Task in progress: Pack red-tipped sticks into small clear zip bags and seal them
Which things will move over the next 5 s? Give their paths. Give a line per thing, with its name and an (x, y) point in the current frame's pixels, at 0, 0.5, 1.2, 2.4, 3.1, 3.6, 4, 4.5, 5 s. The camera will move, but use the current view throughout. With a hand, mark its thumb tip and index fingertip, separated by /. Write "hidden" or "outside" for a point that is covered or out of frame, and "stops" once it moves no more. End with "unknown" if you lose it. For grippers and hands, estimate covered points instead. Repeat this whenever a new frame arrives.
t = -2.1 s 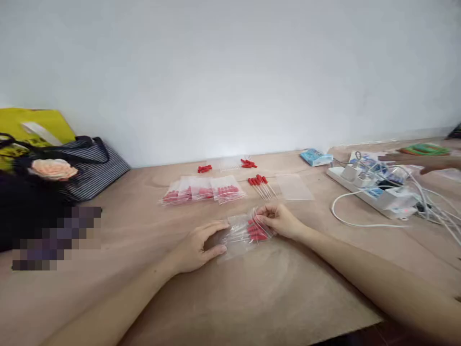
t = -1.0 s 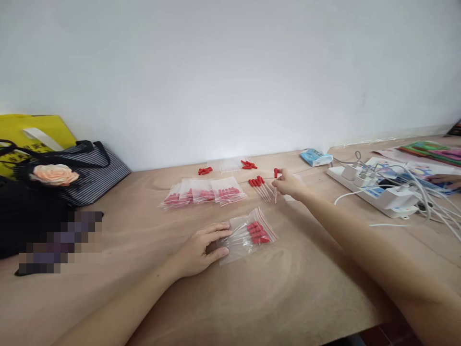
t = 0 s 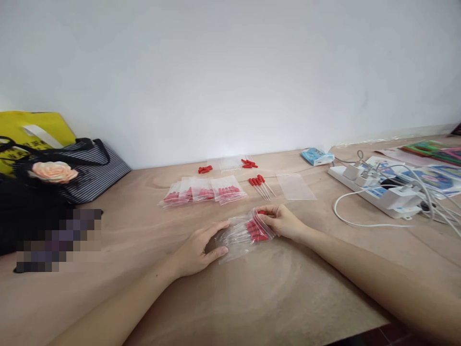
clear zip bag of red-tipped sticks: (245, 235) (242, 235) (237, 241) (211, 189) stops
clear zip bag: (296, 186) (296, 186) (296, 186) (292, 184) (289, 171) (231, 233) (235, 234) (234, 235) (234, 238)
red-tipped stick: (252, 219) (243, 226) hidden hidden hidden hidden hidden hidden hidden
left hand: (226, 248)/(230, 224) (226, 248)/(231, 224) (240, 238)/(241, 218) (202, 190)/(209, 186) (242, 230)/(241, 214) (225, 227)/(220, 214) (234, 256)/(240, 230) (230, 267)/(242, 238) (230, 266)/(242, 237)
right hand: (254, 216)/(255, 215) (251, 214)/(253, 219) (250, 230)/(254, 228) (289, 194)/(299, 189) (288, 183)/(294, 179) (252, 231)/(249, 223) (258, 229)/(256, 227) (262, 243)/(257, 240) (267, 256)/(248, 232)

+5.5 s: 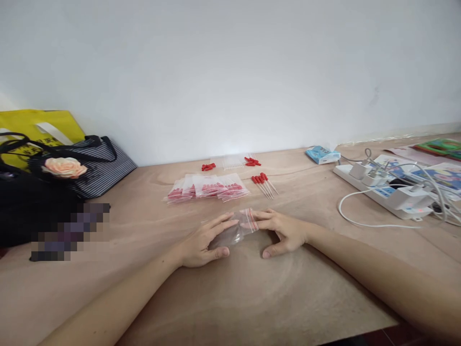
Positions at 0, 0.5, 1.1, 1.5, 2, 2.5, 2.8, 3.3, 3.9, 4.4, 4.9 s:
clear zip bag: (233, 230) (241, 229) (242, 229) (242, 229) (241, 229) (241, 227) (241, 229) (243, 231) (245, 230) (246, 230) (245, 226)
red-tipped stick: (267, 183) (267, 183) (267, 183) (283, 176) (276, 202) (255, 218) (251, 224) (242, 235) (240, 233) stops
red-tipped stick: (271, 185) (271, 185) (271, 185) (271, 185) (271, 185) (271, 185) (271, 185) (271, 185) (277, 185) (278, 203) (254, 217)
left hand: (229, 253)/(237, 222) (229, 245)/(238, 222) (229, 245)/(235, 220) (229, 245)/(236, 221) (229, 244)/(236, 221) (229, 245)/(235, 219) (230, 246)/(237, 219) (233, 248)/(240, 220) (227, 244)/(235, 231) (230, 248)/(236, 225) (231, 248)/(237, 220)
right hand: (266, 260)/(242, 229) (272, 247)/(266, 244) (266, 182)/(268, 178) (279, 176)/(281, 168) (279, 196)/(286, 189) (265, 218)/(269, 213) (262, 226)/(263, 222) (262, 229)/(259, 232) (274, 178)/(275, 177) (285, 193)/(288, 190) (264, 215)/(269, 212)

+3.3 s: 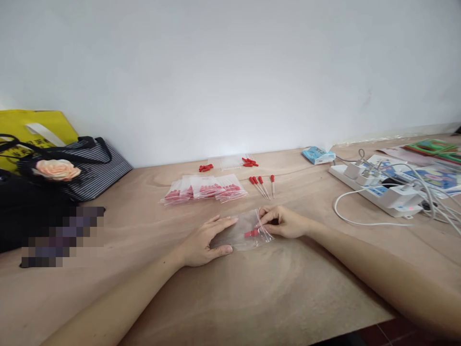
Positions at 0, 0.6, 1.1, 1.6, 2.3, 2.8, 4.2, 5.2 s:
red-tipped stick: (272, 186) (274, 186) (276, 203) (253, 218) (242, 225) (242, 225) (237, 224) hidden
red-tipped stick: (264, 187) (264, 187) (264, 187) (264, 187) (264, 187) hidden (274, 200) (248, 222)
left hand: (232, 249)/(239, 221) (226, 245)/(234, 232) (228, 249)/(234, 226) (229, 249)/(235, 222) (228, 249)/(236, 229) (227, 249)/(233, 231) (227, 249)/(232, 220) (228, 248)/(232, 220)
right hand: (260, 229)/(258, 233) (271, 179)/(272, 177) (282, 194)/(285, 190) (262, 216)/(267, 213) (266, 188)/(268, 187) unknown

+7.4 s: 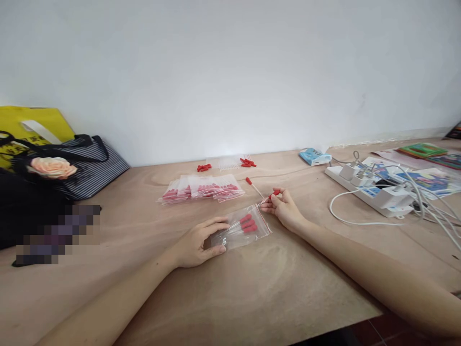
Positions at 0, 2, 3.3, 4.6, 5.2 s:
red-tipped stick: (254, 187) (262, 186) (254, 223) (239, 232) hidden
left hand: (225, 248)/(231, 228) (222, 248)/(238, 238) (224, 243)/(232, 218) stops
right hand: (268, 193)/(274, 190) (258, 184)/(258, 177) (268, 224)/(264, 225) (258, 227)/(264, 237) (259, 222)/(268, 225)

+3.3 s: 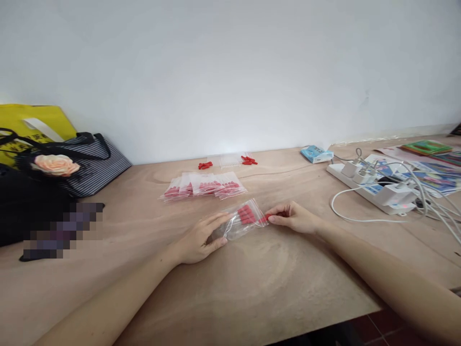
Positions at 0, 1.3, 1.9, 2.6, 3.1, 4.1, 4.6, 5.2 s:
clear zip bag: (238, 221) (237, 222) (238, 224) (244, 231) (235, 223) (232, 214) stops
red-tipped stick: (255, 220) (241, 228) hidden hidden hidden hidden hidden hidden
left hand: (225, 239)/(233, 215) (226, 242)/(232, 215) (226, 244)/(232, 216) (225, 228)/(239, 224) (230, 259)/(233, 239) (220, 231)/(221, 233) (220, 231)/(222, 231) (220, 232)/(224, 231)
right hand: (269, 221)/(265, 222) (259, 224)/(265, 234) (260, 219)/(269, 222) (270, 219)/(257, 214) (258, 228)/(256, 226) (254, 228)/(256, 228) (241, 227)/(242, 228) (225, 231)/(230, 232)

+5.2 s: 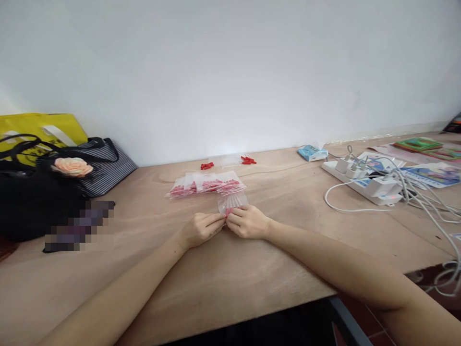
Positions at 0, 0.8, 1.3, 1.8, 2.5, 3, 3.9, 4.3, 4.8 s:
clear zip bag of red-tipped sticks: (213, 183) (213, 183) (213, 183) (210, 183) (222, 193) (243, 206) (243, 200) (241, 199) (241, 197)
clear zip bag: (233, 206) (237, 207) (269, 197) (263, 175) stops
left hand: (223, 223)/(226, 224) (224, 224)/(226, 226) (221, 209)/(224, 210) (208, 191)/(214, 185) (222, 204)/(227, 203) (244, 225)/(246, 225) (232, 216)/(234, 218) stops
right hand: (227, 224)/(232, 225) (257, 218)/(259, 221) (292, 201)/(294, 203) (278, 180)/(280, 181) (255, 202)/(255, 198) (262, 219)/(256, 217) (262, 208)/(267, 213) (249, 211)/(251, 212) (238, 213)/(241, 216)

